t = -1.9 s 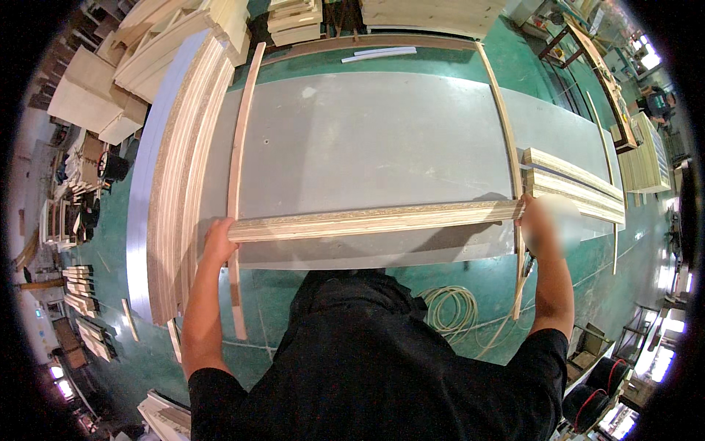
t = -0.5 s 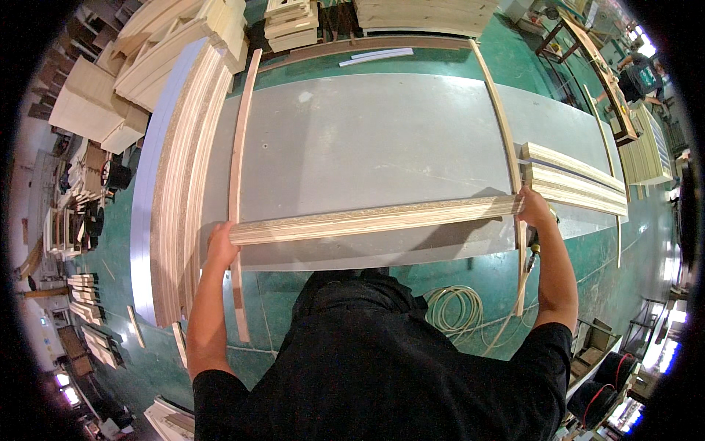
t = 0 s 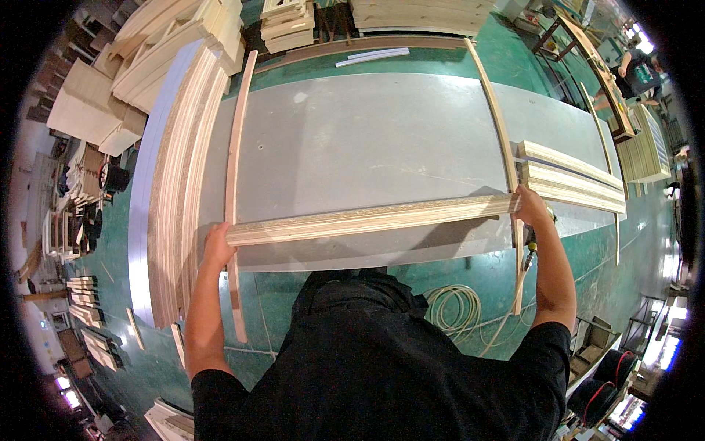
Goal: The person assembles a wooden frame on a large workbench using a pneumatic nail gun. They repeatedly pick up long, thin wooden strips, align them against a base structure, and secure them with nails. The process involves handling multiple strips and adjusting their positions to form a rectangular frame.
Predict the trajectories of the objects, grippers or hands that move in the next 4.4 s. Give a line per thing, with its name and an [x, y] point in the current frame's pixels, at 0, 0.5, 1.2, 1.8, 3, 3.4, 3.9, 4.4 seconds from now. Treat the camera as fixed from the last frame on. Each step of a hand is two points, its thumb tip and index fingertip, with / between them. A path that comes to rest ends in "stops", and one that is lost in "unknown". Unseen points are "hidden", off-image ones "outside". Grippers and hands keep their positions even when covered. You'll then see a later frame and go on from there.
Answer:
bundle of wooden strips: [372, 219] [379, 219] [366, 220] [338, 221] [321, 222] [363, 220] stops
yellow pneumatic nail gun: [529, 235] [538, 220] [541, 255] [250, 244] [260, 234] [368, 217] [378, 208] [364, 211]
left hand: [235, 248]/[230, 226] [235, 248]/[231, 226] [238, 251]/[232, 224] [277, 245]/[276, 223] [281, 245]/[281, 225] [339, 242]/[339, 209] [367, 236]/[368, 209] [370, 236]/[369, 210]
right hand: [515, 215]/[518, 194] [532, 216]/[546, 198] [552, 244]/[549, 247] [328, 266]/[324, 234] [344, 239]/[336, 223] [427, 232]/[417, 214] [426, 228]/[411, 209] [423, 228]/[408, 209]

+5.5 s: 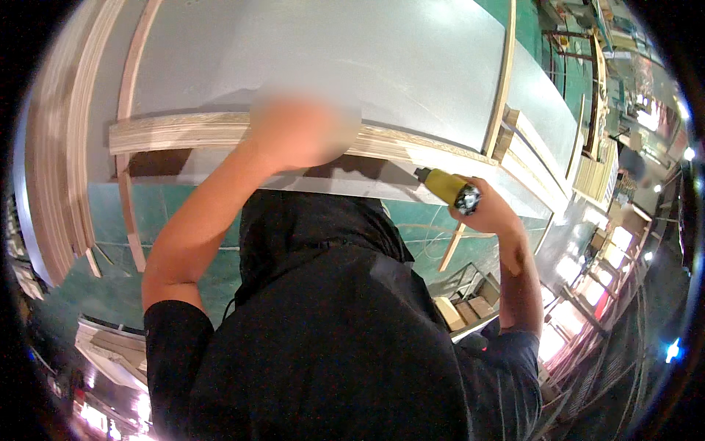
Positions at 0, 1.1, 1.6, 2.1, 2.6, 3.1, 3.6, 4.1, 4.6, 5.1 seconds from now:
bundle of wooden strips: [325, 137] [364, 141] [360, 141] [352, 139] [349, 138] [346, 139] [348, 136] [371, 142] [330, 135] [336, 125]
yellow pneumatic nail gun: [449, 190] [530, 188] [523, 180] [520, 180] [520, 179] [520, 180] [521, 189] [511, 225] [447, 224] [391, 196]
left hand: [329, 151]/[333, 121] [430, 166]/[443, 142] [432, 166]/[446, 145] [433, 166]/[446, 145] [433, 166]/[445, 144] [433, 166]/[445, 144] [436, 166]/[445, 146] [343, 158]/[374, 138] [267, 146]/[298, 126] [269, 132]/[298, 115]
right hand: [452, 212]/[455, 179] [511, 194]/[506, 178] [505, 186]/[497, 167] [506, 184]/[496, 169] [506, 181]/[498, 169] [505, 182]/[498, 170] [506, 201]/[504, 174] [485, 235]/[487, 217] [425, 236]/[423, 199] [382, 205]/[387, 172]

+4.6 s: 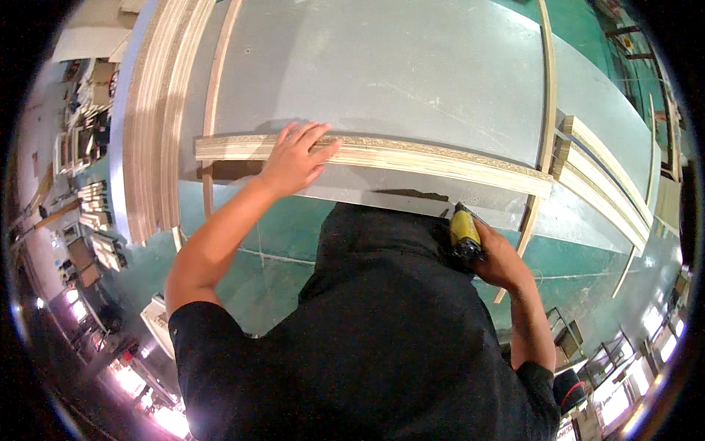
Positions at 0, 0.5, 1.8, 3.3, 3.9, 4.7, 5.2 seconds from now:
bundle of wooden strips: [374, 153] [362, 142] [619, 261] [616, 209] [626, 183] [611, 174] [611, 174]
yellow pneumatic nail gun: [465, 234] [414, 205] [447, 160] [447, 160] [447, 160] [382, 167] [443, 160]
left hand: [320, 162]/[343, 145] [321, 151]/[342, 136] [565, 233]/[583, 229] [525, 193]/[543, 179] [543, 169]/[546, 157] [154, 182]/[138, 175] [148, 211]/[128, 201]
right hand: [469, 257]/[469, 217] [431, 223]/[434, 190] [594, 227]/[586, 232] [611, 197]/[610, 200] [611, 174]/[609, 168] [390, 177]/[391, 149] [457, 182]/[465, 149]

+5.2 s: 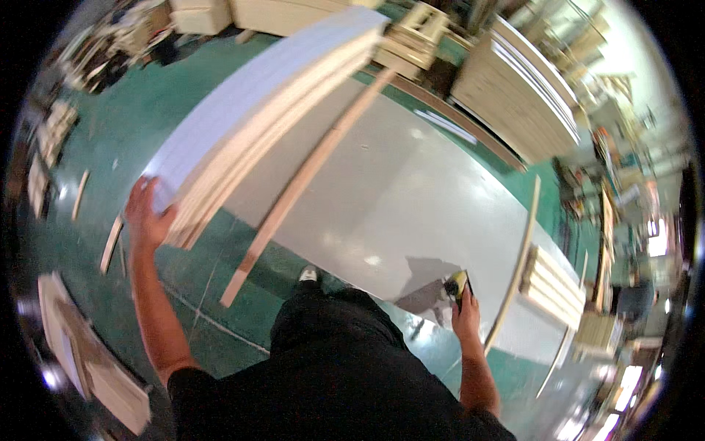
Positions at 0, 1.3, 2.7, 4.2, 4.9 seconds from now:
yellow pneumatic nail gun: [457, 289] [510, 329] stops
bundle of wooden strips: [259, 112] [245, 130] [256, 128] [437, 269] [426, 249]
white-faced chipboard strip: [251, 105] [214, 135] [236, 123] [445, 263] [421, 206]
left hand: [166, 208]/[153, 178] [182, 233]/[165, 234] [156, 238]/[154, 240] [317, 323]/[312, 307] [299, 287]/[304, 289]
right hand: [454, 306]/[468, 284] [493, 278]/[502, 264] [259, 93]/[268, 106] [440, 263]/[446, 269] [422, 275]/[434, 256]

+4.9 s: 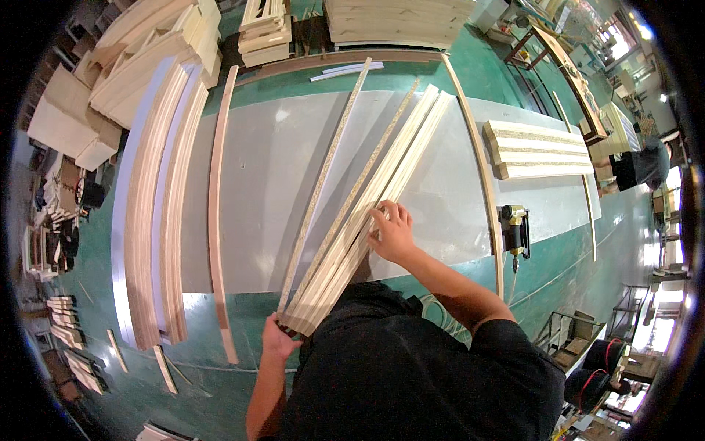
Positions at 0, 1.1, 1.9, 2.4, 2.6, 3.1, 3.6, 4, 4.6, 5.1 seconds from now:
bundle of wooden strips: [366, 206] [381, 191] [372, 196] [370, 196] [377, 195] [365, 215] [351, 205] [349, 201] [357, 193] [359, 191]
white-faced chipboard strip: [325, 176] [358, 184] [385, 208] [384, 208] [391, 204] [378, 228] [364, 217] [360, 213] [367, 208] [367, 206]
left hand: [281, 313]/[288, 312] [300, 343]/[287, 339] [317, 341]/[297, 340] [310, 357]/[303, 352] [309, 351]/[308, 346] [276, 323]/[275, 322] [255, 300]/[255, 300] [244, 295]/[245, 295] [236, 302]/[235, 304] [237, 303]/[235, 305]
right hand: [373, 236]/[372, 211] [362, 178]/[375, 167] [402, 184]/[410, 176] [434, 101]/[441, 94] [442, 98]/[443, 95] [461, 114]/[464, 117] [465, 120]/[467, 121] [466, 122]/[468, 124] [460, 126]/[463, 130] [461, 126]/[464, 129]

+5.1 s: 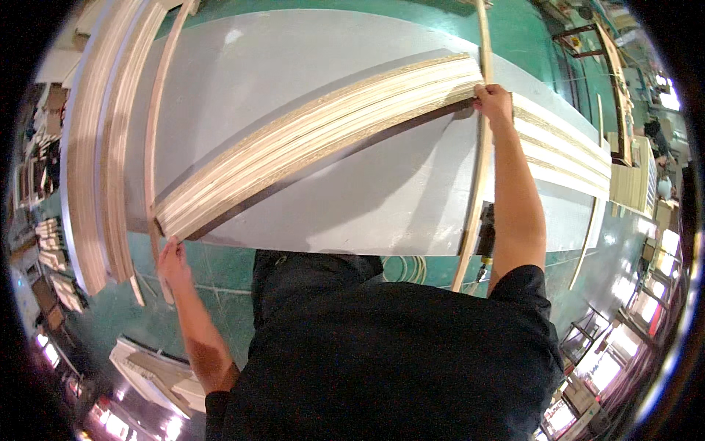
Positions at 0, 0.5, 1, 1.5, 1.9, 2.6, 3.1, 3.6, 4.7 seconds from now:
yellow pneumatic nail gun: [486, 234] [486, 234] [486, 234] [486, 234] [503, 226] [399, 224] [213, 222] [216, 216] [399, 206]
bundle of wooden strips: [319, 132] [311, 135] [312, 133] [309, 127] [292, 146] [259, 159] [255, 155] [245, 160] [313, 142]
white-faced chipboard strip: [327, 151] [314, 157] [314, 156] [318, 144] [303, 164] [245, 193] hidden hidden [328, 161]
left hand: [176, 238]/[174, 239] [178, 232]/[173, 233] [192, 235]/[173, 230] [190, 237]/[167, 221] [199, 229]/[190, 216] [208, 227]/[199, 216] [209, 224]/[200, 215] [201, 229]/[190, 214] [178, 236]/[181, 234]
right hand: [479, 87]/[482, 92] [480, 84]/[484, 89] [483, 84]/[489, 87] [497, 210]/[523, 210] [493, 227]/[519, 226] [404, 249]/[403, 228] [223, 230]/[214, 218] [224, 228]/[214, 210] [430, 175]/[439, 170]

